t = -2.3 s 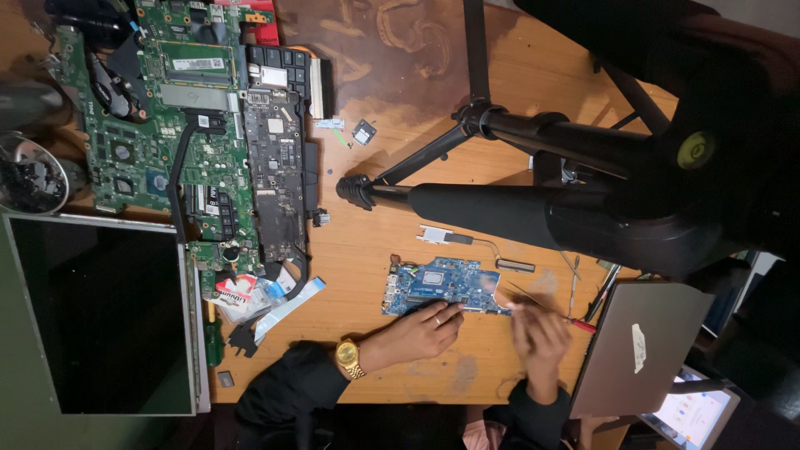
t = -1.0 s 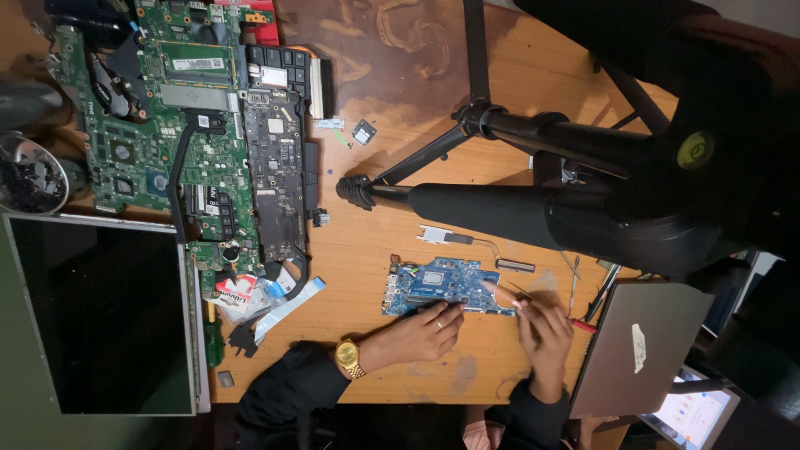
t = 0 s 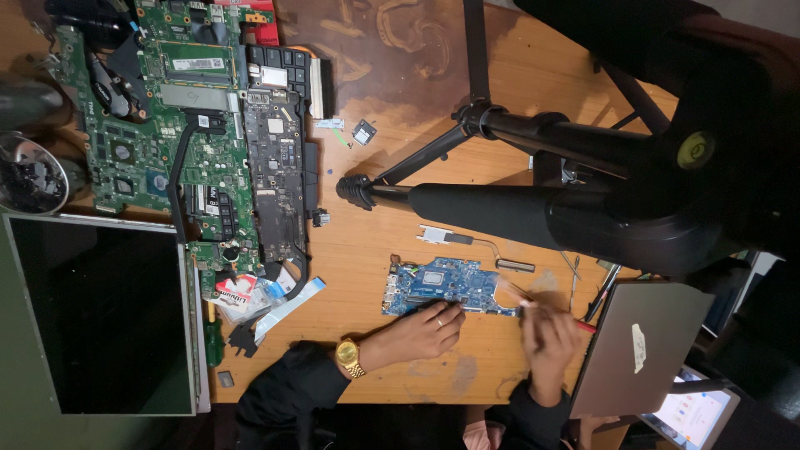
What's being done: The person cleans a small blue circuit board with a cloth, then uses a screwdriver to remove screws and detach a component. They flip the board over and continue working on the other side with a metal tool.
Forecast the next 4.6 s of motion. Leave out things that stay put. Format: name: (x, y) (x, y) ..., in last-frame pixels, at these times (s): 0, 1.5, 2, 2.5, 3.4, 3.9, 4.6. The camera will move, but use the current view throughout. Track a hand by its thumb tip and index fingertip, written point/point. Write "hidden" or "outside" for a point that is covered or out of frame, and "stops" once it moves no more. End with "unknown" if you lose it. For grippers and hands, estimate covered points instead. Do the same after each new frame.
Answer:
pink and white toothbrush: (526, 304) (499, 303) (505, 308) (565, 286) (554, 278) (569, 280) (569, 280)
heat sink with black heat pipe: (475, 241) (475, 241) (475, 241) (475, 241) (475, 241) (475, 241) (499, 263)
right hand: (528, 309)/(533, 313) (510, 309)/(510, 307) (518, 316)/(519, 311) (517, 299)/(529, 289) (550, 296)/(562, 284) (540, 289)/(547, 280) (527, 284)/(532, 269)

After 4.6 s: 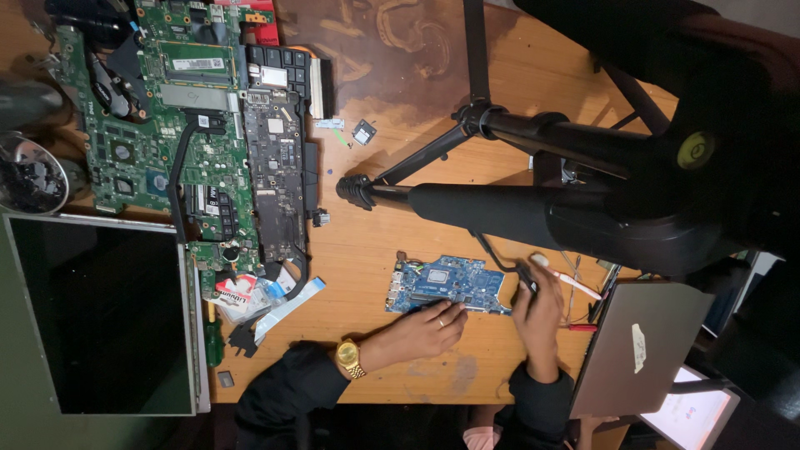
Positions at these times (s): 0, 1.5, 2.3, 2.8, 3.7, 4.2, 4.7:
heat sink with black heat pipe: (499, 262) (472, 289) stops
left hand: (447, 338)/(457, 321) (411, 295)/(417, 271) (412, 286)/(413, 277) (410, 287)/(415, 272) (395, 288)/(400, 276) (364, 292)/(369, 272) (372, 284)/(378, 260)
right hand: (527, 284)/(533, 268) (513, 289)/(513, 276) (512, 284)/(514, 270) (512, 284)/(515, 273) (508, 290)/(525, 269) (541, 283)/(549, 277) (556, 285)/(565, 283)

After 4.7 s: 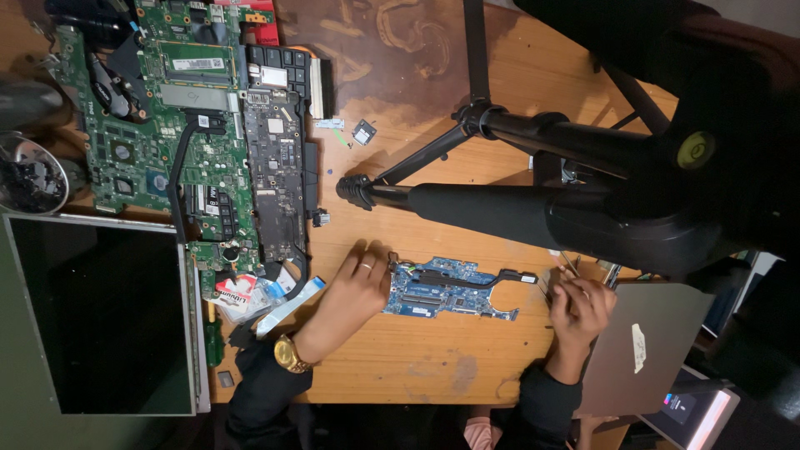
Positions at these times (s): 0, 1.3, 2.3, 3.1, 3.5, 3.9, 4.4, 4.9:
pink and white toothbrush: (569, 269) (566, 269) (585, 283) stops
screwdriver with flag-patterned handle: (611, 275) (611, 275) (602, 275) (686, 328) (578, 361) (546, 391) (540, 404) (565, 361)
left hand: (372, 284)/(378, 260) (375, 281)/(382, 258) (371, 279)/(382, 255) (380, 292)/(379, 279) (427, 334)/(427, 330) (449, 350)/(455, 345) (449, 344)/(454, 344) (437, 340)/(443, 322)
right hand: (557, 285)/(566, 284) (563, 271)/(569, 263) (603, 286)/(606, 279) (619, 321)/(621, 308) (512, 355)/(507, 353) (476, 366)/(479, 364) (473, 373)/(475, 364) (495, 348)/(490, 344)

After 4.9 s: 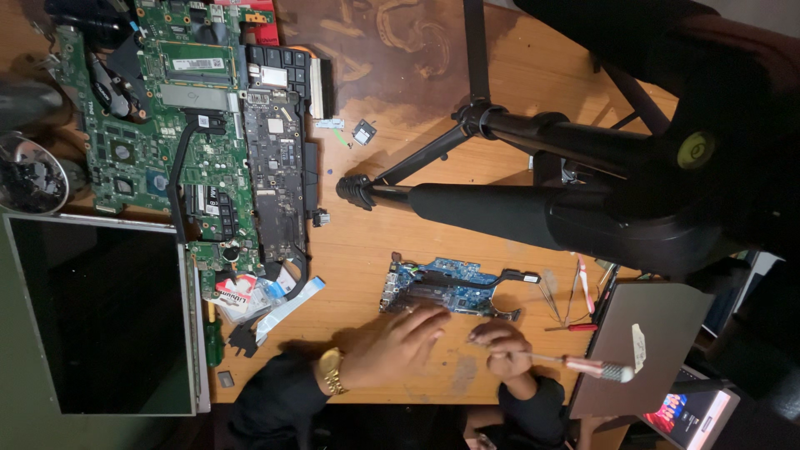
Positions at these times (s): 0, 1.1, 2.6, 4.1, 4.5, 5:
heat sink with black heat pipe: (475, 285) (456, 281) (515, 276) stops
screwdriver with flag-patterned handle: (566, 361) (523, 326) (508, 326) (483, 346) (487, 351) (482, 355)
left hand: (437, 340)/(443, 322) (447, 323)/(436, 291) (435, 318)/(436, 304) (466, 319)/(474, 308) (473, 323)/(474, 320) (475, 318)/(474, 317)
right hand: (495, 348)/(490, 345) (470, 284)/(467, 283) (450, 288)/(468, 291) (457, 290)/(461, 290) (454, 295)/(457, 292) (456, 298)/(459, 293)

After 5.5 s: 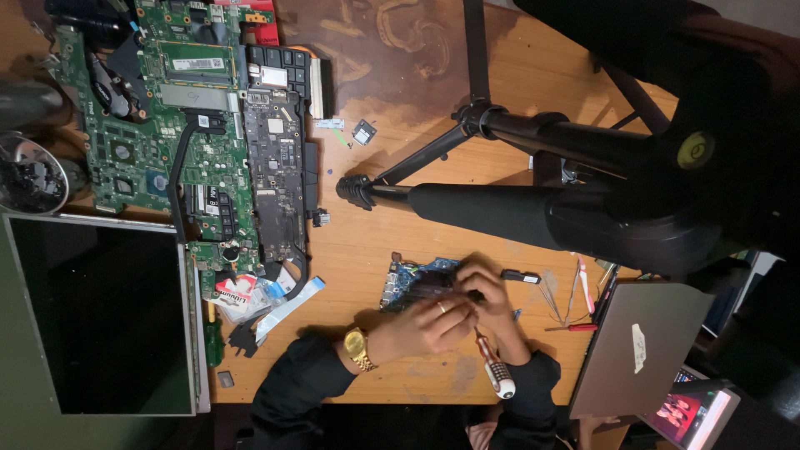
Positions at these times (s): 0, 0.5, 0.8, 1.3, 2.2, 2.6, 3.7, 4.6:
screwdriver with flag-patterned handle: (486, 351) (484, 349) (483, 353) (484, 347) (487, 347) (484, 345) (514, 357) (501, 366)
left hand: (473, 318)/(472, 316) (471, 318)/(471, 313) (471, 321)/(469, 318) (467, 320)/(470, 315) (363, 276)/(366, 263) (362, 272)/(368, 258) (416, 317)/(419, 314) (418, 322)/(421, 317)
right hand: (454, 293)/(463, 293) (454, 288)/(463, 294) (456, 292)/(457, 292) (453, 288)/(456, 292) (454, 286)/(453, 292) (455, 286)/(453, 290) (442, 327)/(443, 321) (433, 339)/(432, 332)

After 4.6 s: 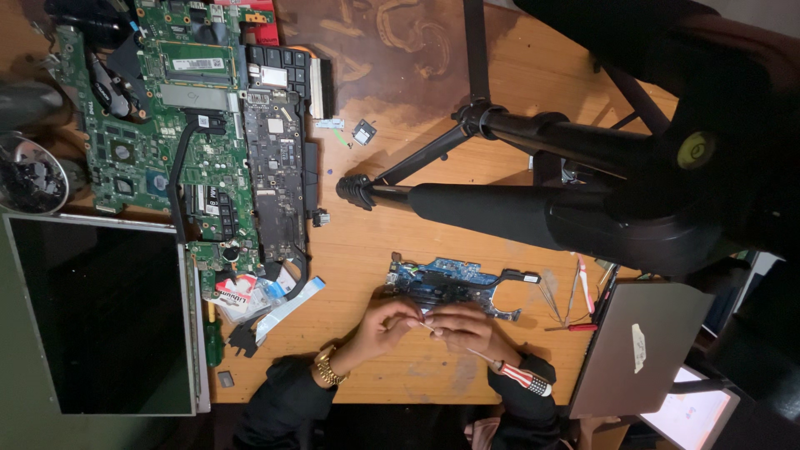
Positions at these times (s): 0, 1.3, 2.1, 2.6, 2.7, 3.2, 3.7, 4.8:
small blue circuit board: (445, 288) (437, 280) (437, 279) (437, 279) (437, 279) (445, 280) (453, 273) (453, 273)
screwdriver with flag-patterned handle: (500, 366) (491, 335) (472, 340) (474, 340) (472, 340) (409, 351) (435, 345) (434, 340)
left hand: (417, 322)/(420, 318) (394, 290)/(398, 284) (397, 291)/(402, 284) (398, 292)/(400, 285) (399, 292)/(400, 286) (397, 292)/(399, 286) (414, 317)/(414, 301) (426, 316)/(423, 315)
right hand: (432, 340)/(431, 332) (428, 292)/(431, 289) (416, 293)/(426, 286) (418, 297)/(427, 289) (419, 297)/(426, 289) (415, 304)/(417, 300) (424, 295)/(423, 293) (420, 299)/(423, 293)

